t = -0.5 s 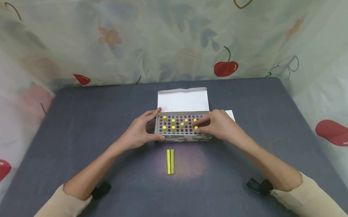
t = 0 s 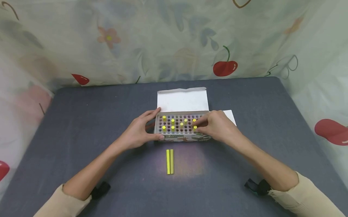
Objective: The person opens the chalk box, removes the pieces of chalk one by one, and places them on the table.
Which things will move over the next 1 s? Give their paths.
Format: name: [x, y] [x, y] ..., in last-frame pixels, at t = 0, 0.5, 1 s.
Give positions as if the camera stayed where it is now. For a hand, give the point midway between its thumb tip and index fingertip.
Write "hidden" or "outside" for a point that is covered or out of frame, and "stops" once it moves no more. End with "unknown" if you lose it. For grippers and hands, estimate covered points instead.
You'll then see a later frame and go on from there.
right hand: [193, 128] [193, 125] [192, 121]

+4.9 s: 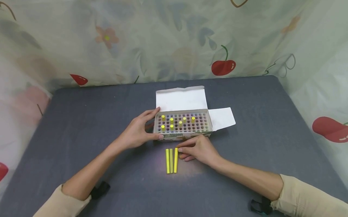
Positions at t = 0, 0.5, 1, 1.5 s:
right hand: [177, 147] [178, 149] [181, 145] [188, 138]

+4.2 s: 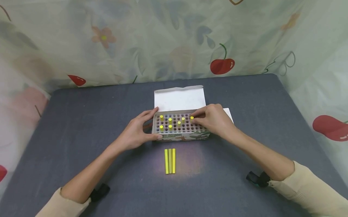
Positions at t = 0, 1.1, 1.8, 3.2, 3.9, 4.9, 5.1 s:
yellow chalk stick: [192, 119] [193, 114] [193, 117] [187, 146] [181, 157] [177, 162] [177, 161]
right hand: [190, 120] [192, 111] [193, 111] [185, 136] [179, 147] stops

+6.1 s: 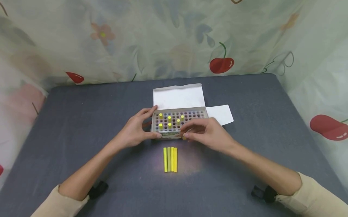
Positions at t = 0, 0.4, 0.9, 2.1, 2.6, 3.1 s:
right hand: [182, 133] [186, 122] [186, 116] [181, 119] [182, 117] [183, 116]

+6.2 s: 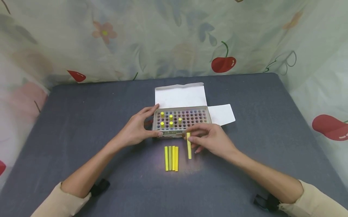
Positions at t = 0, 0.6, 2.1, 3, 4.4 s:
pale yellow chalk stick: [189, 146] [185, 155] [180, 158] stops
right hand: [186, 135] [182, 144] [182, 146] [185, 132] [179, 121]

